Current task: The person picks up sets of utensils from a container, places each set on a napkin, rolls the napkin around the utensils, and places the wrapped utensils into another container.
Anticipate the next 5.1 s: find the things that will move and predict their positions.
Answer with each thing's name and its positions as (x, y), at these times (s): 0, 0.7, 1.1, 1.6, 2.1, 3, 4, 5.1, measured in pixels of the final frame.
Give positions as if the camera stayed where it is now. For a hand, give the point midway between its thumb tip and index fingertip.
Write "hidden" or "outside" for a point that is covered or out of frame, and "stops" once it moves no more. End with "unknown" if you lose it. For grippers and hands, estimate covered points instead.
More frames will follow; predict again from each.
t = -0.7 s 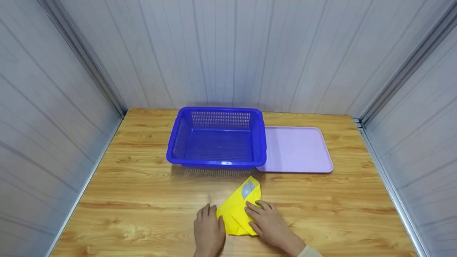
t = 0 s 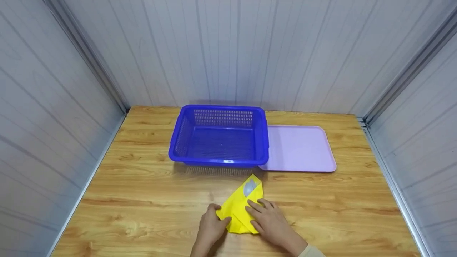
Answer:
yellow napkin wrapped around utensils: (242, 207) (251, 204) (253, 203) (254, 203) (255, 202) (256, 203) (255, 203) (252, 207)
left hand: (222, 210) (245, 205) (253, 202) (260, 212) (264, 215) (256, 209) (257, 209) (249, 209)
right hand: (244, 213) (246, 214) (251, 213) (259, 210) (261, 213) (265, 210) (259, 210) (255, 210)

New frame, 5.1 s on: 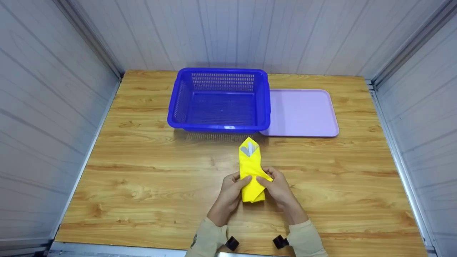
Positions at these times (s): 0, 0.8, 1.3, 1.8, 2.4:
yellow napkin wrapped around utensils: (252, 171) (250, 165) (248, 165) (245, 146) (238, 104)
left hand: (249, 173) (250, 167) (249, 168) (245, 151) (230, 100)
right hand: (255, 173) (268, 168) (258, 172) (253, 153) (242, 102)

